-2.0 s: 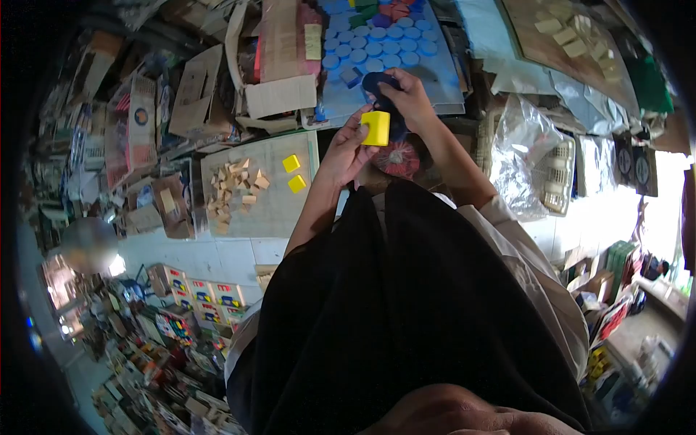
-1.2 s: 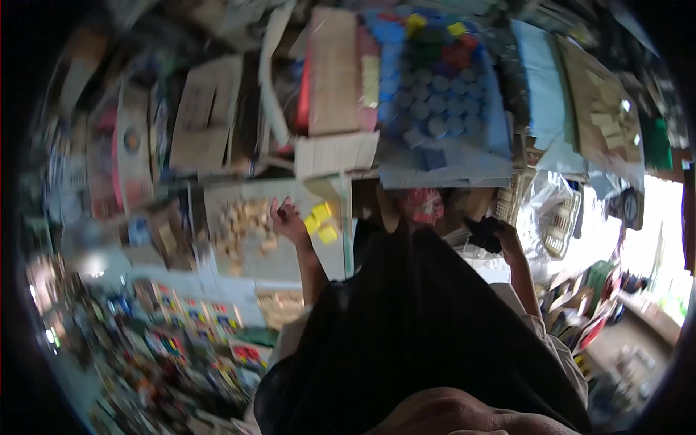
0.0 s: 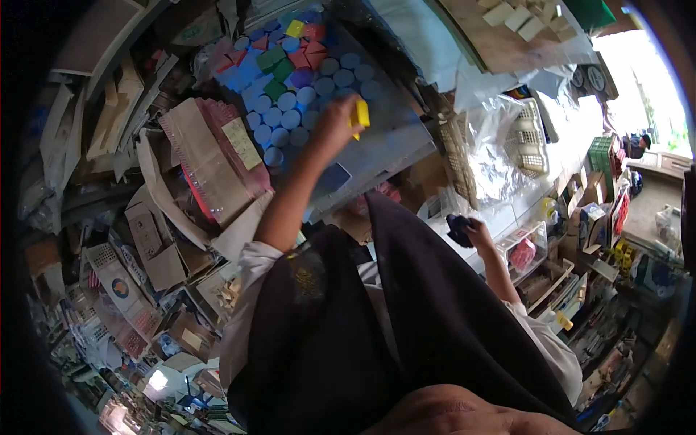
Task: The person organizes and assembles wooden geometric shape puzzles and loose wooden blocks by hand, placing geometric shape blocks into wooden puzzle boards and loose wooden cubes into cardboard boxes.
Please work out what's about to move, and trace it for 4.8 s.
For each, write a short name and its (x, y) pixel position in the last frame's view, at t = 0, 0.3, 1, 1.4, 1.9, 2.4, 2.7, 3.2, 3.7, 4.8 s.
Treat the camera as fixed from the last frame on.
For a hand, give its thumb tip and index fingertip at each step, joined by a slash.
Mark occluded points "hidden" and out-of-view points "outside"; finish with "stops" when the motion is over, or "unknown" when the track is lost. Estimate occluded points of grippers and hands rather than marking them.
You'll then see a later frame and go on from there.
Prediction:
dark blue cloth: (460, 229) (473, 219) (440, 210) (454, 201) (429, 200) (417, 195) (433, 224) (408, 245) (397, 208) (452, 210)
yellow square block: (362, 113) (373, 152) (404, 193) (424, 220) (418, 224) (418, 243) (394, 235) (385, 221) (403, 260) (298, 301)
yellow square block: (356, 126) (372, 134) stops
left hand: (360, 125)/(359, 102) (378, 157)/(373, 137) (410, 187)/(428, 175) (421, 200)/(428, 187) (414, 222)/(414, 215) (417, 236)/(400, 236) (387, 232)/(377, 226) (366, 225)/(376, 217) (372, 247)/(377, 228) (308, 244)/(297, 239)
right hand: (462, 228)/(460, 225) (471, 214)/(467, 205) (439, 203)/(437, 187) (438, 201)/(431, 191) (432, 190)/(423, 176) (416, 194)/(405, 183) (426, 200)/(415, 185) (413, 229)/(395, 233) (396, 216)/(376, 208) (460, 205)/(456, 198)

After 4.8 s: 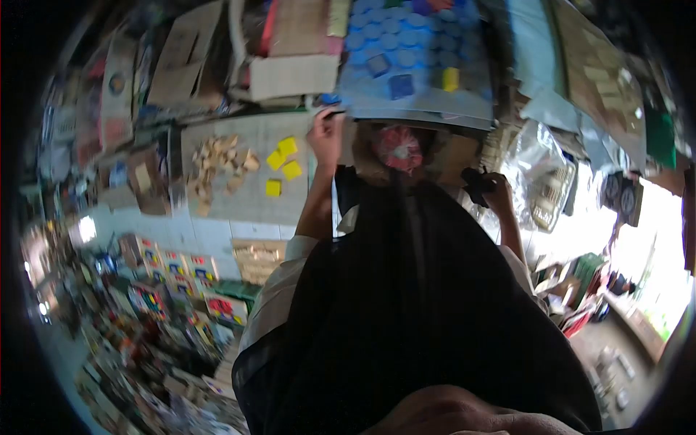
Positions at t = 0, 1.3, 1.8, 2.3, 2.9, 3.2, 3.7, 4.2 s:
dark blue cloth: (476, 185) (493, 114) (484, 165) (493, 137) (492, 96) (478, 95) (622, 321) (493, 111)
yellow square block: (450, 79) (469, 127) (465, 100) (456, 125) (460, 126) (454, 125) (465, 126) hidden
left hand: (336, 124)/(328, 115) (476, 147)/(469, 79) (480, 128)/(474, 69) (460, 89)/(480, 110) (456, 96)/(480, 105) (451, 99)/(469, 105) (455, 98)/(484, 118) (485, 108)/(491, 108)
right hand: (486, 185)/(486, 177) (485, 137)/(493, 115) (495, 160)/(496, 147) (495, 155)/(499, 139) (499, 98)/(491, 101) (486, 93)/(483, 98) (567, 351)/(585, 353) (499, 115)/(508, 107)

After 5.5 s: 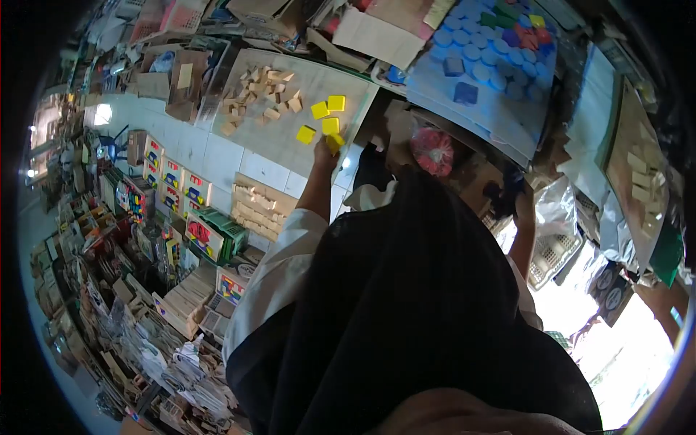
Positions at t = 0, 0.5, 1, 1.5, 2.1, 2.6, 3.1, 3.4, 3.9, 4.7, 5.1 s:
dark blue cloth: (503, 194) (531, 189) (491, 227) (492, 234) (492, 242) (548, 160) (570, 192) (571, 186) (557, 169) (541, 181) (533, 174)
red triangle block: hidden hidden hidden outside (513, 113) (553, 180) (566, 179) (565, 175) (568, 164) (546, 176) (533, 182)
left hand: (329, 131)/(336, 134) (329, 110)/(320, 103) outside outside (497, 127)/(519, 119) (544, 180)/(563, 144) (548, 177)/(559, 160) (546, 165)/(556, 153) (551, 146)/(555, 141) (549, 143)/(544, 156) (536, 149)/(534, 155)
right hand: (506, 182)/(503, 178) (534, 195)/(536, 184) (494, 236)/(495, 235) (463, 268)/(463, 269) (495, 248)/(499, 245) (552, 176)/(561, 172) (572, 190)/(580, 185) (566, 187)/(582, 179) (553, 177)/(565, 176) (542, 174)/(553, 171) (535, 163)/(547, 161)

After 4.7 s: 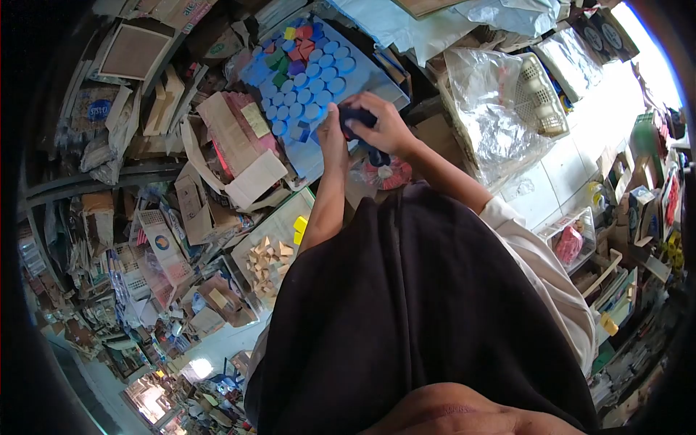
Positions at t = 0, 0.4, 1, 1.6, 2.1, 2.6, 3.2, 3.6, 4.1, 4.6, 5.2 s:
dark blue cloth: (359, 124) (351, 131) (359, 128) (362, 120) (336, 152) (355, 133) (337, 157) (415, 162) (451, 111) (450, 126) (374, 101)
red triangle block: (344, 125) (344, 141) (335, 137) (329, 148) (324, 150) (332, 157) (328, 176) (323, 254) (307, 252) (307, 252) hidden
left hand: (329, 106)/(351, 107) (328, 123)/(350, 115) (313, 137)/(331, 120) (305, 144)/(326, 127) (314, 146)/(328, 136) (317, 151)/(329, 143) (319, 176)/(334, 162) (319, 253)/(322, 250) (299, 217)/(292, 218) (376, 107)/(356, 95) (382, 120)/(341, 76)
right hand: (353, 122)/(353, 109) (340, 127)/(343, 113) (341, 122)/(342, 112) (354, 133)/(353, 121) (332, 156)/(328, 147) (336, 121)/(336, 112) (323, 152)/(320, 143) (403, 154)/(403, 147) (443, 119)/(439, 109) (443, 128)/(456, 118) (375, 106)/(375, 92)

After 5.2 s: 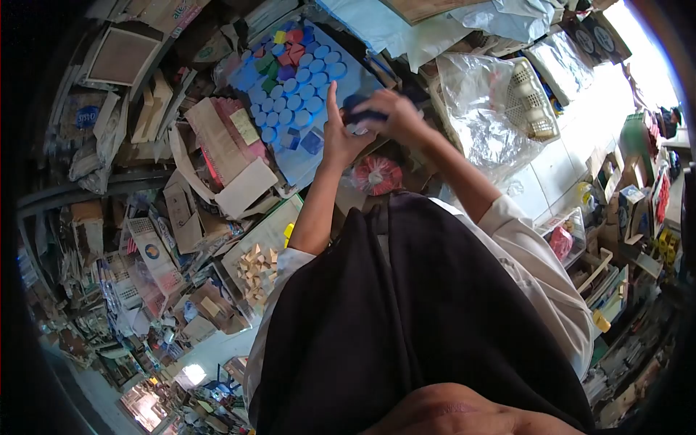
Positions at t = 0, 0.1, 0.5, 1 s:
dark blue cloth: (368, 111) (385, 104) (395, 84) (359, 111)
red triangle block: (357, 127) (364, 117) (357, 110) (346, 133)
left hand: (376, 130)/(335, 85) (377, 132)/(335, 87) (369, 126)/(346, 96) (341, 117)/(350, 109)
right hand: (369, 116)/(369, 101) (372, 104)/(373, 90) (377, 95)/(379, 83) (365, 119)/(363, 105)

